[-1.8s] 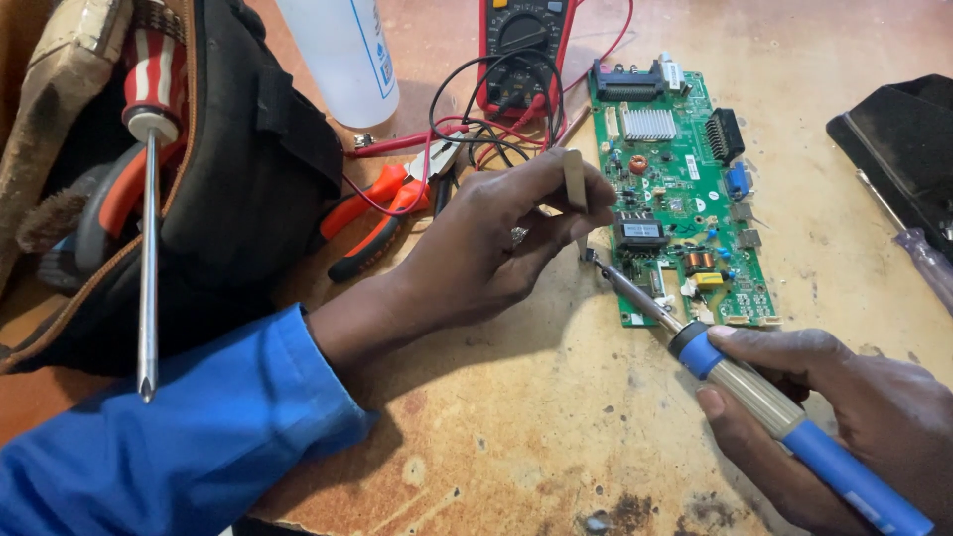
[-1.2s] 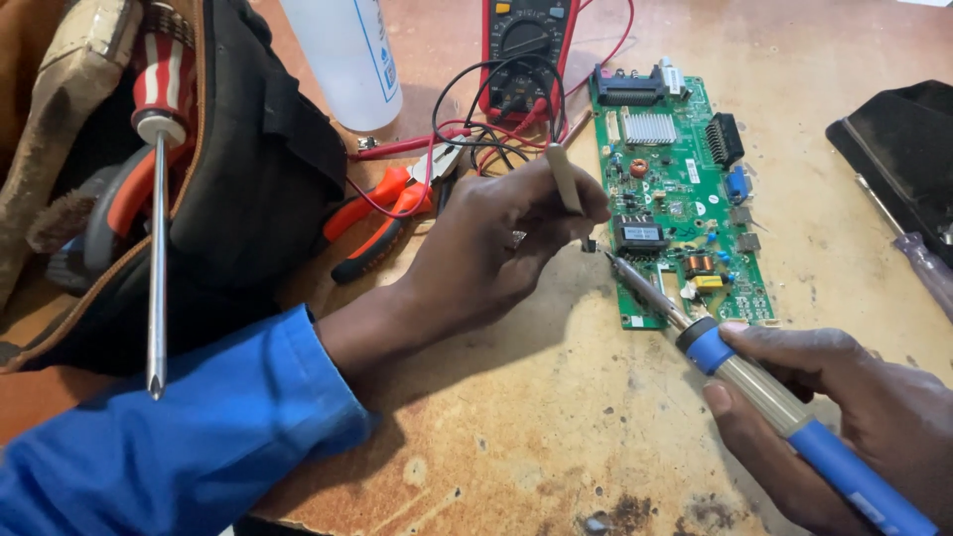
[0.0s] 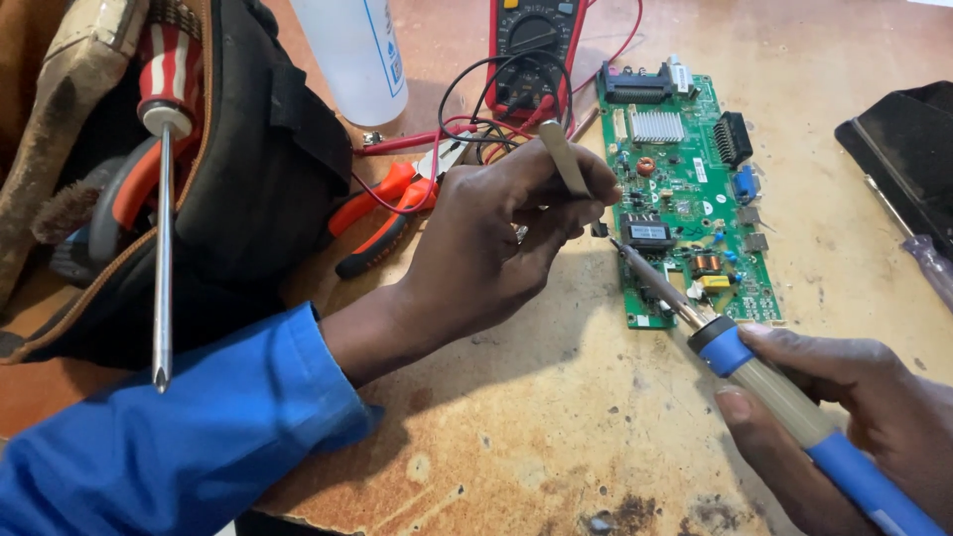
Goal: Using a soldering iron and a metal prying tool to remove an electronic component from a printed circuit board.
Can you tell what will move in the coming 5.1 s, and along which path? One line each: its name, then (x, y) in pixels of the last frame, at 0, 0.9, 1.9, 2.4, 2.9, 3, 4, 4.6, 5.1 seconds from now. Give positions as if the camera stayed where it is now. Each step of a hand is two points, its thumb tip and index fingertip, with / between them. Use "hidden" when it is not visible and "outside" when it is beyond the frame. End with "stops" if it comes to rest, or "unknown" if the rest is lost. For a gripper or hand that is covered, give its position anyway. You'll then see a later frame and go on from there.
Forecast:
blue and grey soldering iron: (753, 374) (740, 383) (748, 371) (744, 372) (755, 366) (760, 366) hidden hidden outside
metal tweezers: (573, 174) (562, 162) (570, 179) (565, 176) (565, 175) (567, 174) outside outside (614, 92)
left hand: (596, 205)/(609, 191) (583, 195)/(599, 181) (587, 207)/(605, 201) (591, 205)/(601, 194) (588, 205)/(601, 193) (591, 205)/(602, 192) outside outside (651, 118)/(646, 93)
right hand: (726, 383)/(755, 333) (719, 401)/(743, 320) (721, 387)/(753, 329) (721, 390)/(747, 323) (733, 381)/(760, 328) (735, 378)/(763, 325) unknown

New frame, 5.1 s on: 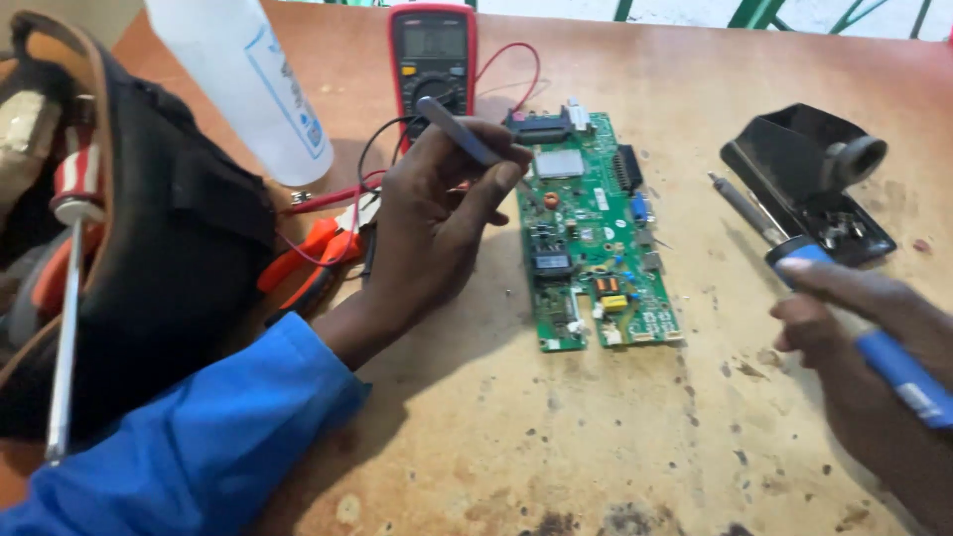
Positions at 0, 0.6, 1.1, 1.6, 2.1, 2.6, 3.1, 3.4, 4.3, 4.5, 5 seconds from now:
blue and grey soldering iron: (834, 298) (728, 284) (731, 303) (723, 300) (725, 297) (722, 299) stops
metal tweezers: (479, 149) (509, 191) stops
left hand: (514, 169)/(509, 147) (534, 210)/(537, 191) (535, 219)/(537, 205) (532, 219)/(536, 200) stops
right hand: (794, 295)/(792, 264) (711, 272)/(710, 248) (719, 300)/(713, 269) (711, 300)/(710, 264) (710, 294)/(712, 259) (707, 300)/(710, 264) (708, 304)/(708, 269) (700, 304)/(704, 268) (702, 304)/(706, 267) (705, 309)/(708, 273) (697, 310)/(704, 271)

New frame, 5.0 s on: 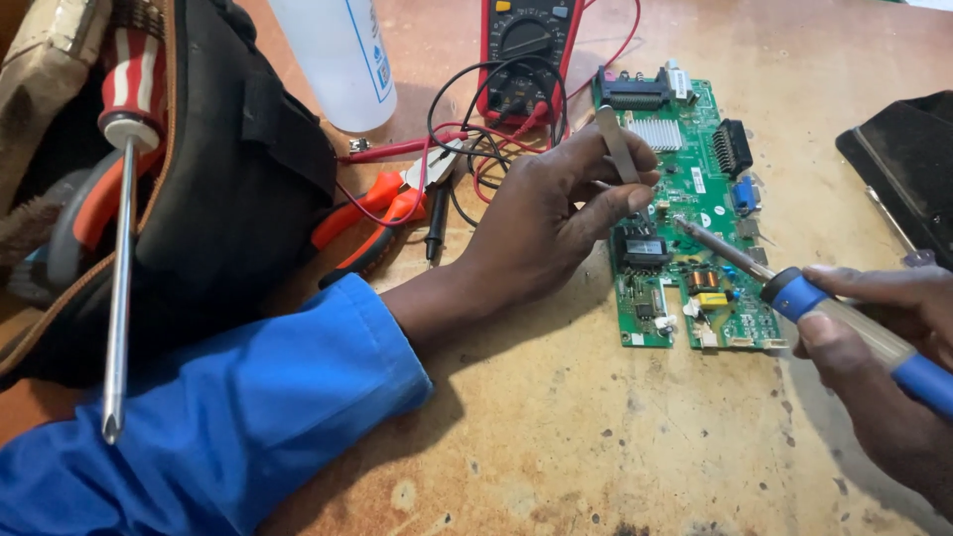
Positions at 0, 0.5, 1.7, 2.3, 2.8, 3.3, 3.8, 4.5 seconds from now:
right hand: (812, 317)/(821, 273) (817, 314)/(826, 272) (792, 325)/(814, 280) (801, 329)/(822, 283) (793, 329)/(816, 280) (796, 324)/(823, 281) (796, 324)/(815, 279) (799, 332)/(821, 279)

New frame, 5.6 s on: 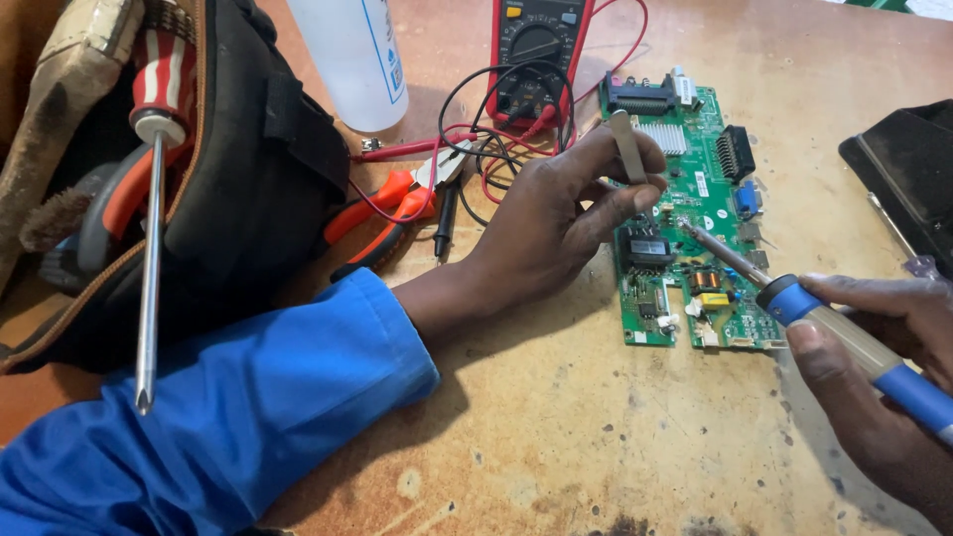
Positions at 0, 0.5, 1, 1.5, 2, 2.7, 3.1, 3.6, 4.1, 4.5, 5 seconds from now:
right hand: (794, 335)/(814, 282) (799, 332)/(817, 283) (800, 328)/(829, 278) (789, 323)/(809, 278) (789, 328)/(812, 279) (794, 331)/(817, 284) (804, 320)/(818, 274) (804, 313)/(814, 270) (801, 317)/(816, 271) (800, 321)/(817, 273) (809, 315)/(821, 271)

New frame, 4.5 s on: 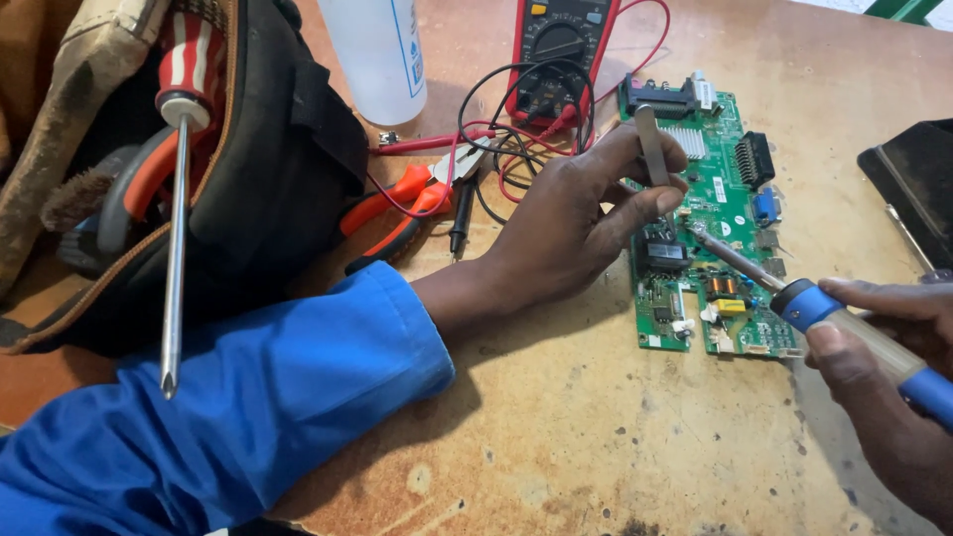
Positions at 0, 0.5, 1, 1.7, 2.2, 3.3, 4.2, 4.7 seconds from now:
blue and grey soldering iron: (844, 325) (849, 323) (837, 322) (887, 311) (903, 308) (912, 306) (918, 289) (871, 288)
metal tweezers: (655, 162) (656, 162) (657, 161) (647, 147) (647, 197) (676, 8) (688, 256) (671, 285)
green circuit board: (709, 217) (709, 217) (709, 217) (709, 217) (709, 217) (709, 217) (732, 253) (747, 277)
left hand: (673, 192)/(679, 171) (676, 190)/(679, 171) (676, 192)/(681, 171) (673, 171)/(679, 135) (631, 258)/(617, 243) (681, 26)/outside (656, 280)/(657, 263) (650, 333)/(685, 265)
right hand: (818, 331)/(835, 284) (827, 326)/(839, 282) (813, 328)/(834, 281) (878, 302)/(879, 262) (890, 294)/(894, 249) (888, 305)/(917, 254) (857, 296)/(862, 262) (756, 356)/(829, 252)

